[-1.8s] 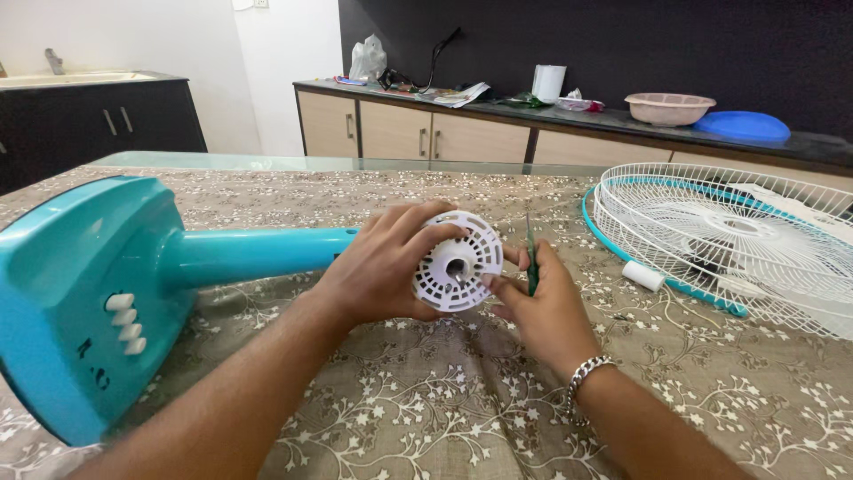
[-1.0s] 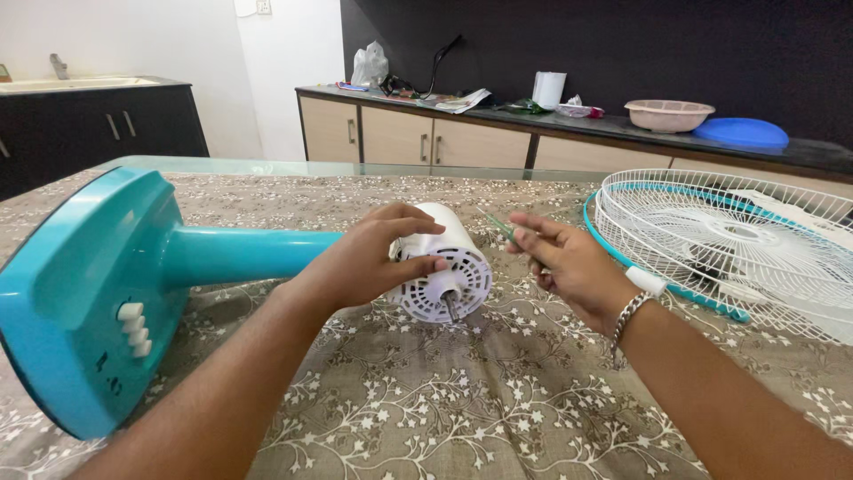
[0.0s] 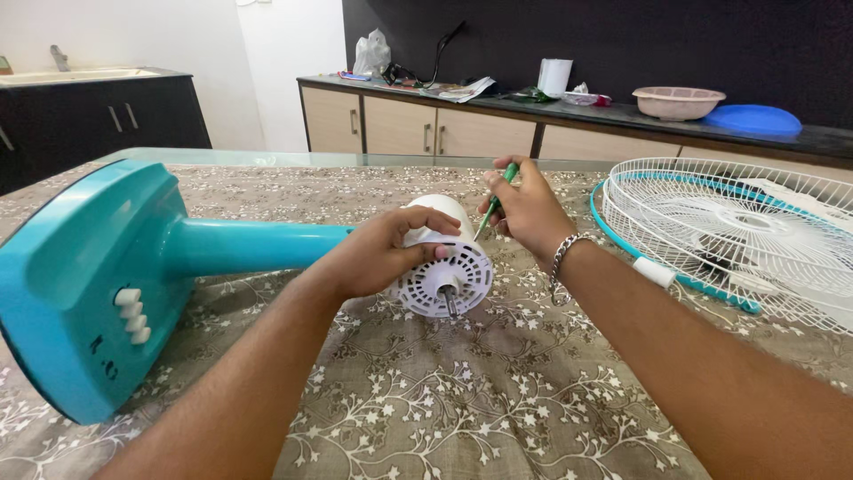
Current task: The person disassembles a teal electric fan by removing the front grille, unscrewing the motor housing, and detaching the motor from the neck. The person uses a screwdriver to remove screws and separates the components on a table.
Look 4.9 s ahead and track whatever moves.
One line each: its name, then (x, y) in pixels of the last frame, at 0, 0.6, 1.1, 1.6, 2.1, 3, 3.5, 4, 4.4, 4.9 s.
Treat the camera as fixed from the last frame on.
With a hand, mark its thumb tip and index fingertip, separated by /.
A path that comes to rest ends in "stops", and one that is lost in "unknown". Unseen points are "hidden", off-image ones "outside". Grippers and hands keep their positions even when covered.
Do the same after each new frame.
green screwdriver: (494, 203) (480, 223) (504, 183) (512, 241) (568, 219) (505, 259) (511, 274) (508, 269) (515, 270) (506, 246)
white perforated motor cover: (445, 279) (446, 279) (443, 283) (447, 287) (447, 286) (445, 272) (432, 226) (435, 220) (440, 233) (444, 266)
left hand: (451, 251)/(460, 235) (443, 225)/(454, 230) (447, 223)/(453, 209) (444, 248)/(449, 231) (445, 267)/(418, 253) (436, 237)/(400, 236) (428, 260)/(405, 175) (437, 284)/(413, 165) (447, 291)/(422, 178) (416, 312)/(436, 205)
right hand: (490, 176)/(492, 172) (471, 193)/(468, 201) (495, 168)/(483, 187) (543, 188)/(530, 208) (603, 184)/(594, 208) (478, 248)/(475, 266) (465, 189)/(455, 218) (463, 183)/(457, 218) (468, 192)/(463, 228) (474, 239)/(475, 250)

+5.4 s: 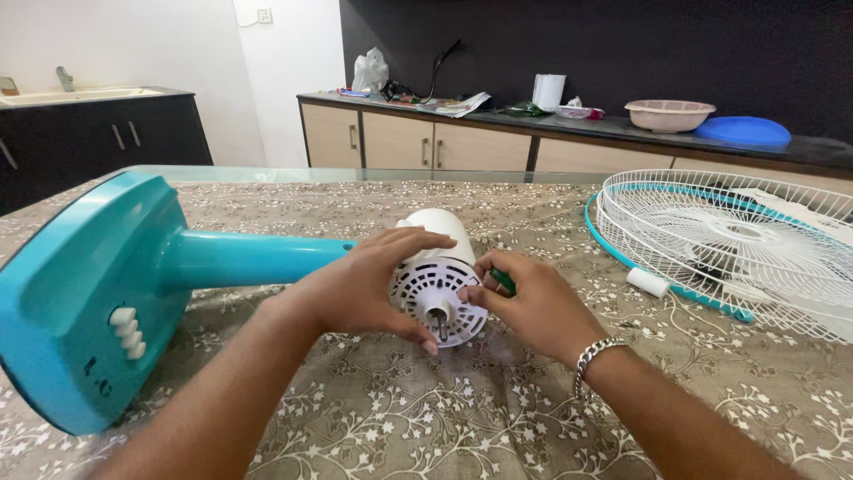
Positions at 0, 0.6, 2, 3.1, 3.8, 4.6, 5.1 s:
green screwdriver: (503, 280) (531, 305) (486, 232) (515, 319) (493, 334) (640, 297) (597, 276)
white perforated motor cover: (441, 301) (452, 309) (450, 209) (411, 191) (439, 176) (429, 187) (498, 211)
white cylindrical motor housing: (439, 235) (441, 276) stops
left hand: (425, 351)/(447, 245) (419, 239)/(436, 256) (443, 245)/(445, 230) (399, 223)/(379, 204) (424, 209)/(410, 183) (402, 210)/(393, 187) (451, 226)/(449, 196)
right hand: (462, 299)/(480, 287) (497, 278)/(485, 288) (443, 230)/(456, 222) (480, 348)/(496, 345) (486, 349)/(492, 348) (617, 313)/(623, 317) (575, 227)/(556, 221)

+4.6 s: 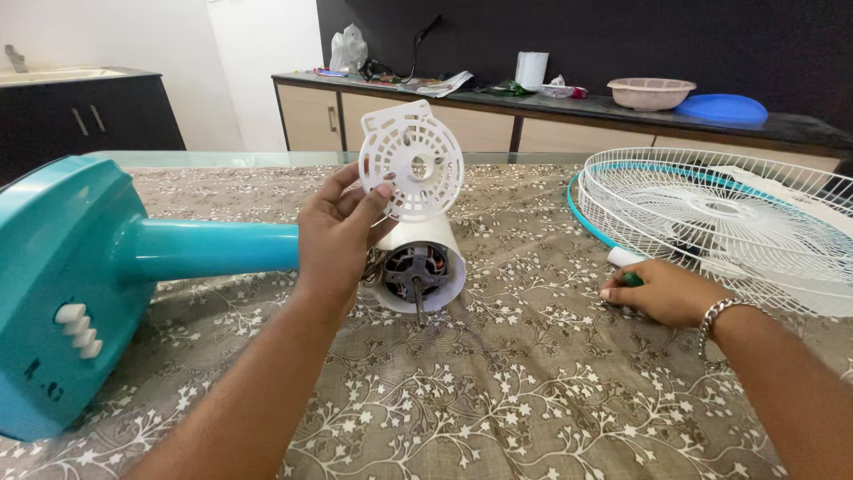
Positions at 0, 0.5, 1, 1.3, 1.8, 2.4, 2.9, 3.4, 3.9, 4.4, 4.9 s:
teal fan body with motor: (115, 265) (115, 265) (115, 265) (115, 265) (115, 265) (115, 265) (127, 261) (128, 259) (125, 260) (189, 205) (177, 195)
green screwdriver: (629, 280) (587, 258) (793, 141) (770, 207) (664, 186) (511, 301) (510, 278) (561, 286) (574, 315) stops
white perforated motor cover: (412, 164) (484, 191) (699, 108) (707, 218) (705, 222) (698, 231) stops
left hand: (385, 190)/(376, 166) (436, 206)/(434, 175) (418, 304)/(420, 222) (416, 324)/(429, 283) (420, 299)/(421, 280) (389, 299)/(380, 258) (305, 227)/(309, 260) (299, 215)/(326, 226) (298, 214)/(328, 230) (304, 174)/(354, 198) (282, 169)/(337, 190)
right hand: (606, 296)/(611, 301) (565, 207)/(546, 202) (725, 164)/(728, 158) (737, 234)/(744, 221) (622, 196)/(629, 208) (449, 223)/(457, 276) (496, 257)/(479, 244) (546, 291)/(544, 279) (486, 238)/(495, 244) (505, 188)/(435, 198) (478, 224)/(453, 204)

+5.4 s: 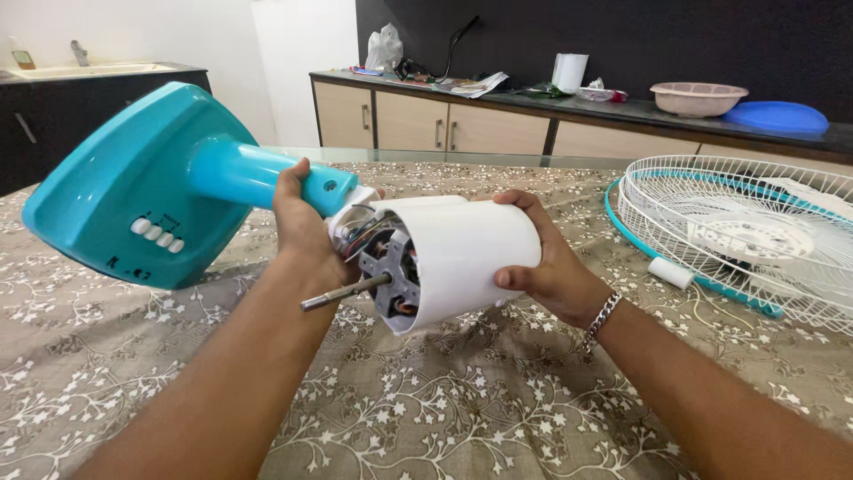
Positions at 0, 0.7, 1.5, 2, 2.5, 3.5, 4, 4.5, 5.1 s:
teal fan body with motor: (203, 180) (171, 200) (220, 220) (221, 214) (222, 213) (216, 211) (220, 206) (221, 215) (236, 215)
green screwdriver: (608, 322) (608, 322) (608, 322) (608, 322) (582, 281) (505, 271) (544, 253) (564, 249) (615, 217)
white cylindrical motor housing: (464, 256) (649, 163) outside outside stops
left hand: (299, 161)/(352, 182) (309, 182)/(333, 185) (347, 204)/(367, 226) (354, 204)/(364, 221) (389, 216)/(393, 231) (349, 210)/(372, 223) (370, 200)/(390, 210) (396, 211)/(410, 218) (372, 205)/(396, 221)
right hand: (494, 279)/(496, 203) (635, 190)/(685, 124) (817, 253)/outside (737, 196)/(778, 195) (568, 292)/(585, 300) (450, 306)/(484, 251) (494, 273)/(506, 249) (521, 278)/(531, 245) (586, 194)/(570, 187)

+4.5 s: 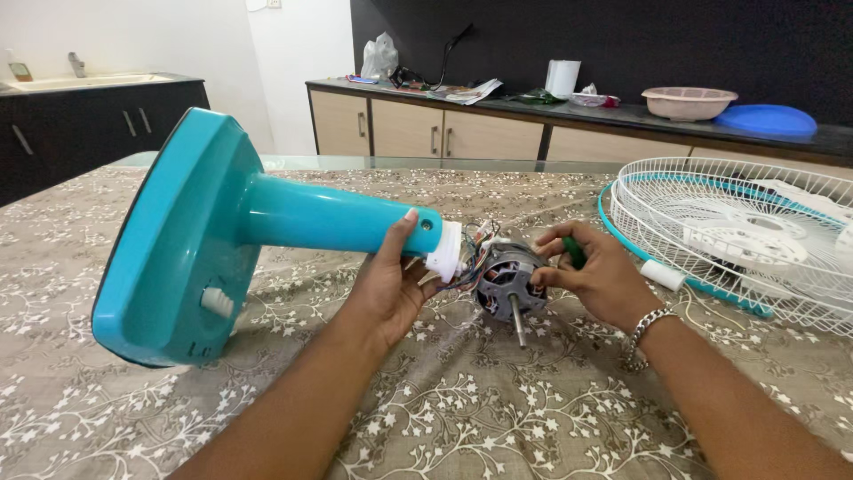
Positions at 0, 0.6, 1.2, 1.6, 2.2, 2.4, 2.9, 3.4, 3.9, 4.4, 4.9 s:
green screwdriver: (574, 253) (624, 222) (489, 205) (474, 227) (476, 224) (473, 226) (471, 215) (474, 215) (445, 233) (441, 227) (472, 212)
left hand: (410, 217)/(423, 223) (387, 210)/(409, 226) (377, 215)/(407, 215) (386, 203)/(400, 211) (378, 208)/(396, 216) (380, 209)/(397, 218) (383, 211)/(402, 216) (385, 212)/(404, 218) (389, 213)/(405, 220) (385, 214)/(403, 219) (386, 214)/(398, 220)
right hand: (532, 282)/(542, 250) (596, 200)/(580, 193) (482, 214)/(485, 203) (460, 237)/(467, 220) (458, 231)/(474, 215) (452, 233)/(464, 213) (456, 214)/(459, 174) (473, 210)/(474, 199) (470, 159)/(475, 217) (439, 194)/(415, 181) (460, 200)/(466, 164)

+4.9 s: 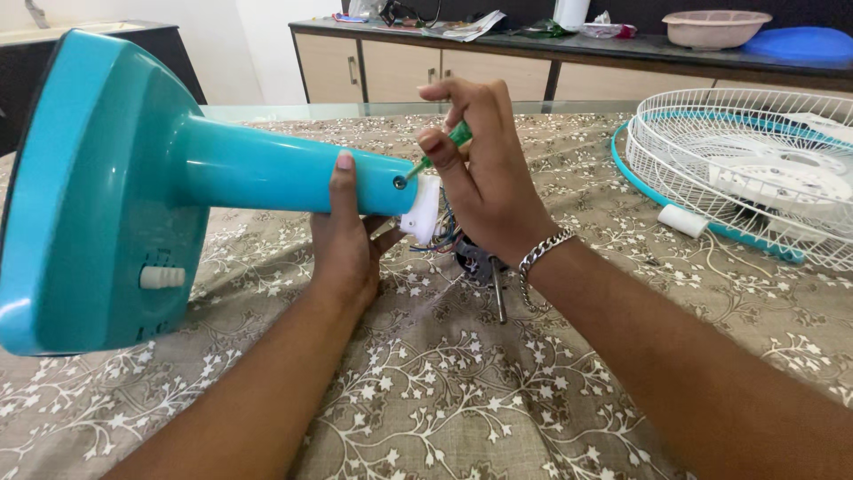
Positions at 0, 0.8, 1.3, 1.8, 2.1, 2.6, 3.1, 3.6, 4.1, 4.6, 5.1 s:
green screwdriver: (440, 151) (426, 147) (421, 146) (413, 152) (414, 149) (416, 154) (425, 156) stops
right hand: (424, 136)/(430, 91) (413, 150)/(400, 87) (417, 157)/(415, 120) (395, 164)/(386, 136) (426, 143)/(400, 107) (428, 153)/(399, 116) (415, 159)/(400, 118) (421, 154)/(412, 117) (431, 138)/(413, 101) (413, 165)/(404, 118) (418, 152)/(412, 90)

